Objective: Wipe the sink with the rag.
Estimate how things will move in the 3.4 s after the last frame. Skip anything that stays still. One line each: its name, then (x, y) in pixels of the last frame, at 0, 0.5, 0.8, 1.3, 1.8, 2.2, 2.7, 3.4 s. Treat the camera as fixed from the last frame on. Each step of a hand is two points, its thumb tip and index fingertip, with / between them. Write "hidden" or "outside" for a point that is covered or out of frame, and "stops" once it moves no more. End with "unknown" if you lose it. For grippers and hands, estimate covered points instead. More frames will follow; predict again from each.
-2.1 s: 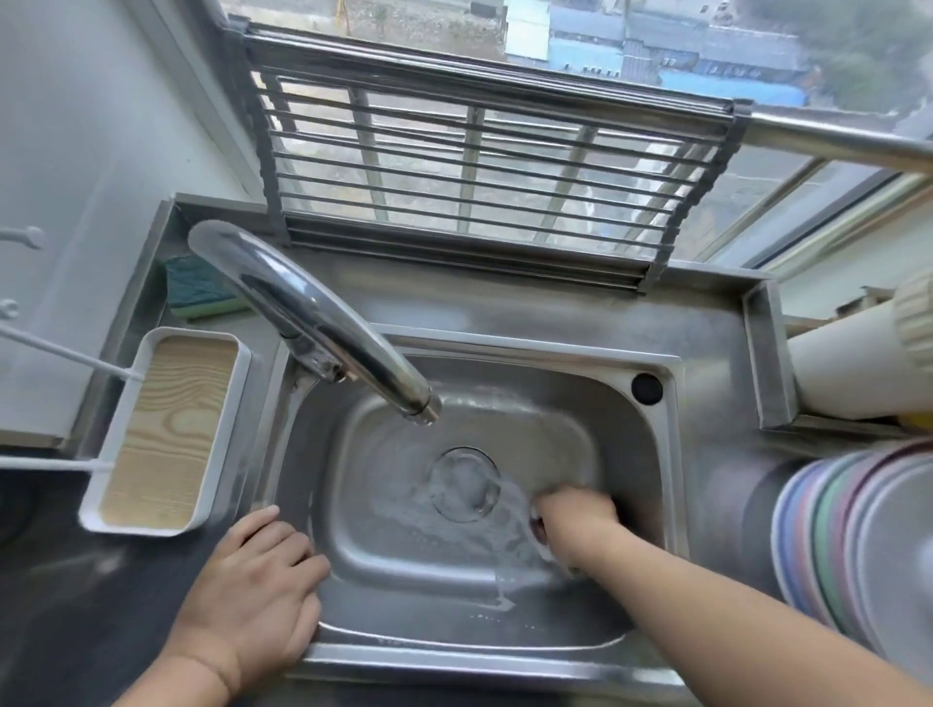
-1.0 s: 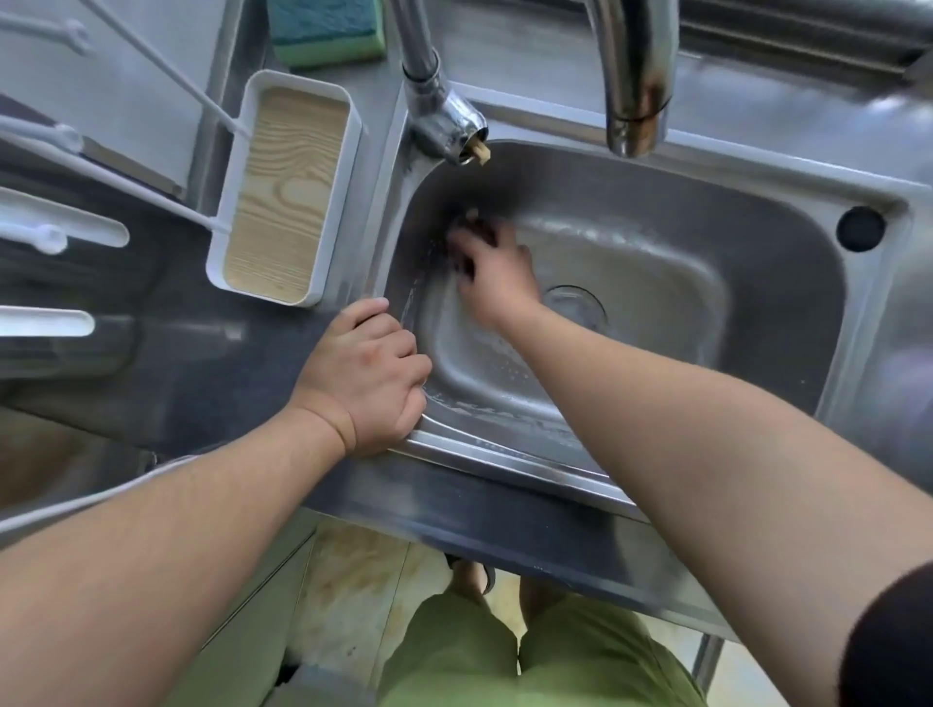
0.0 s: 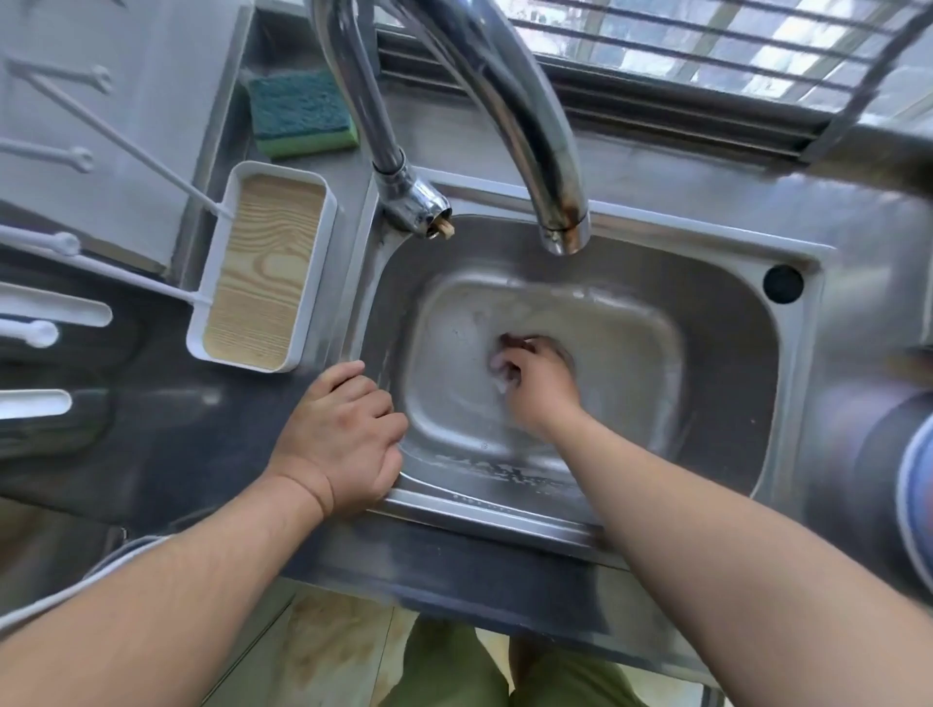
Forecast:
red and dark gray rag: (510, 364) (615, 411) (613, 398) (608, 363) (587, 355) (545, 337) (523, 338) (563, 366)
left hand: (389, 440)/(380, 444) (389, 444)/(380, 447) (445, 387)/(459, 355) (461, 229)/(454, 211) (461, 235)/(461, 221) (548, 318)/(560, 322) (490, 350)/(492, 335) (559, 371)/(577, 331)
right hand: (513, 385)/(496, 369) (593, 392)/(612, 381) (595, 360)/(623, 366) (595, 347)/(613, 339) (576, 351)/(579, 325) (522, 333)/(549, 324) (567, 299)/(582, 314) (580, 382)/(600, 303)

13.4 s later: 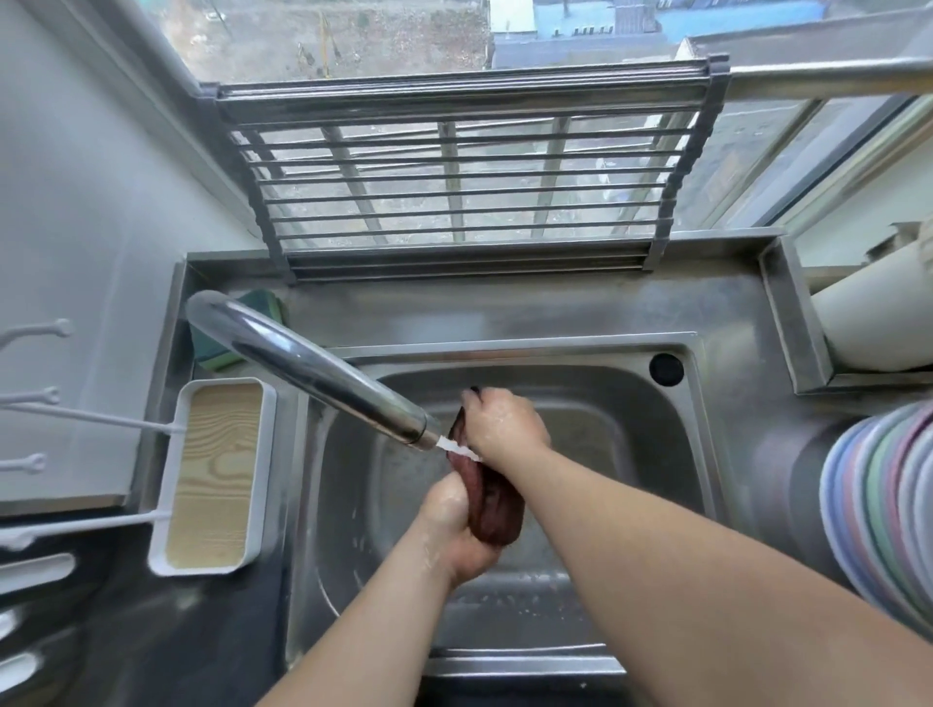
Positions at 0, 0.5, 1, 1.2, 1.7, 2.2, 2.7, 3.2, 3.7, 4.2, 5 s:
red and dark gray rag: (488, 493) (483, 512) (493, 500) (507, 480) (567, 538) (543, 515) (613, 508) (601, 495) (619, 487) (647, 585) (563, 575)
small brass faucet knob: hidden hidden hidden (367, 400) (345, 387) (364, 408) stops
right hand: (483, 386)/(472, 412) (461, 493)/(457, 511) (487, 408)/(490, 436) (518, 432)/(532, 464) (578, 472)/(583, 523) (561, 543)/(549, 544) (720, 470)/(681, 459) (634, 445)/(553, 475) (611, 485)/(573, 491) (606, 598)/(623, 578) (561, 530)/(555, 521)

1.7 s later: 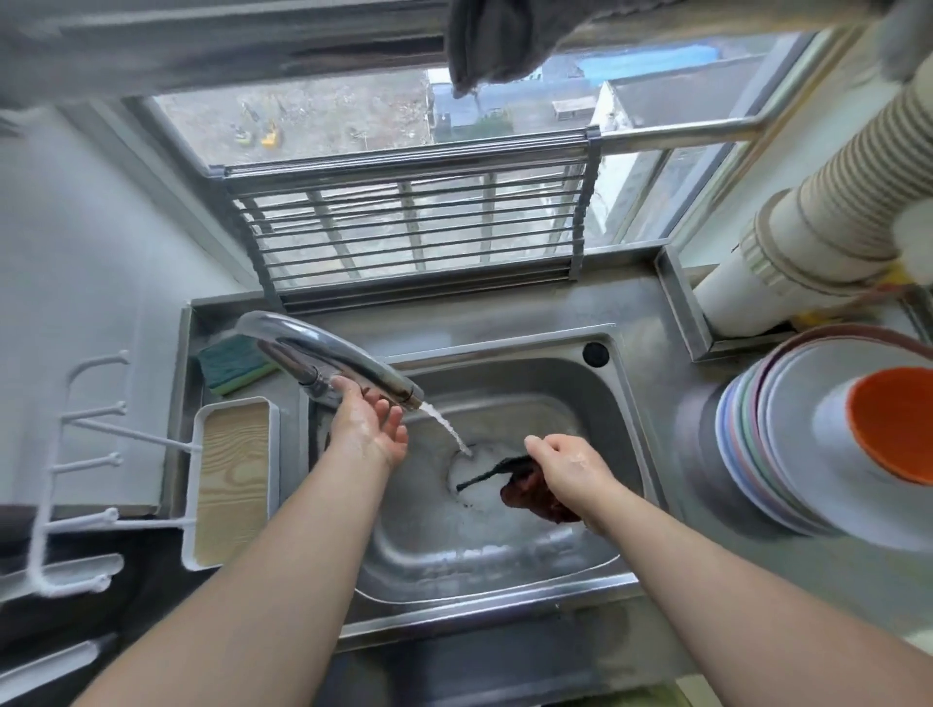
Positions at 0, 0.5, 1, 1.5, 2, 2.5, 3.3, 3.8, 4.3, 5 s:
red and dark gray rag: (531, 488) (510, 472) (561, 456) (552, 449) (563, 440) (594, 514) (533, 526) (561, 515) (505, 503) (515, 474)
small brass faucet knob: (341, 392) (359, 403) stops
left hand: (356, 379)/(389, 386) (480, 480)/(477, 442) (548, 500)/(539, 496) (543, 422)/(540, 407) (555, 495)/(566, 476) (550, 495)/(550, 458) (526, 554)/(527, 537) (528, 520)/(533, 497) (484, 506)/(492, 508) (504, 495)/(519, 450)
right hand: (534, 438)/(541, 473) (524, 488)/(515, 487) (634, 417)/(605, 413) (573, 410)/(516, 443) (555, 434)/(530, 449) (564, 528)/(572, 506) (528, 491)/(523, 486) (547, 534)/(561, 518) (512, 499)/(509, 498) (517, 507)/(527, 468)

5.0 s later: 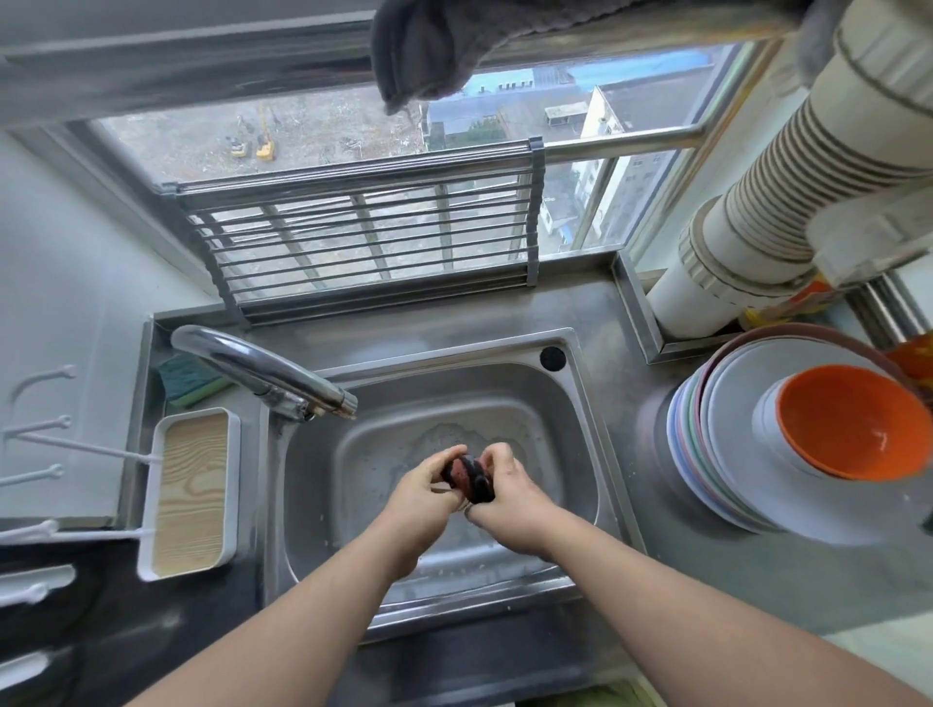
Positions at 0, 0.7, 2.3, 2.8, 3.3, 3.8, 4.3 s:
red and dark gray rag: (468, 478) (478, 490) hidden (607, 449) (577, 591) (385, 633) (323, 645)
left hand: (457, 499)/(472, 454) (418, 504)/(443, 468) (428, 506)/(450, 486) (320, 533)/(339, 506) (324, 561)/(339, 547) (304, 530)/(323, 502) (299, 547)/(319, 513)
right hand: (470, 510)/(480, 472) (577, 402)/(547, 433) unknown

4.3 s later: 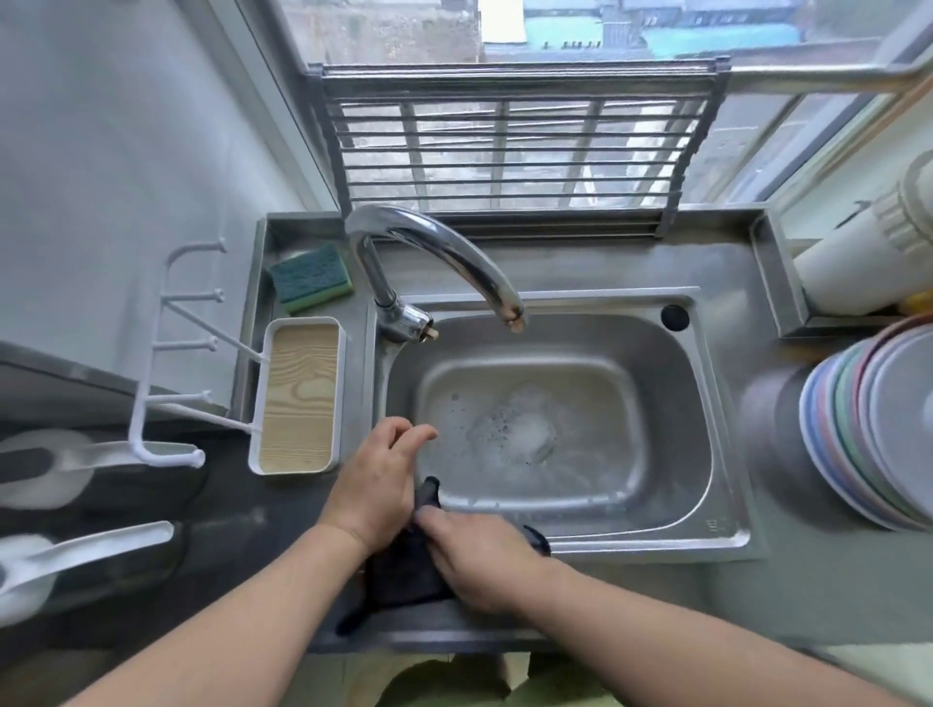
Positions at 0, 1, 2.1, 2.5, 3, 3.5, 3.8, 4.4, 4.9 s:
red and dark gray rag: (423, 561) (594, 504) (652, 468) (634, 378) (600, 420) (814, 241) (676, 286) (501, 309) (633, 466)
left hand: (404, 464)/(425, 435) (430, 497)/(418, 493) (430, 504)/(417, 485) (422, 503)/(413, 483) (409, 456)/(410, 480) (411, 461)/(415, 479) (407, 457)/(415, 474) (424, 509)/(415, 484) (432, 501)/(415, 488)
right hand: (433, 540)/(428, 527) (592, 510)/(543, 486) (644, 498)/(633, 484) (619, 403)/(602, 376) (587, 391)/(582, 421) (786, 254)/(775, 228) (625, 285)/(635, 289) (520, 320)/(511, 321) (616, 482)/(630, 481)

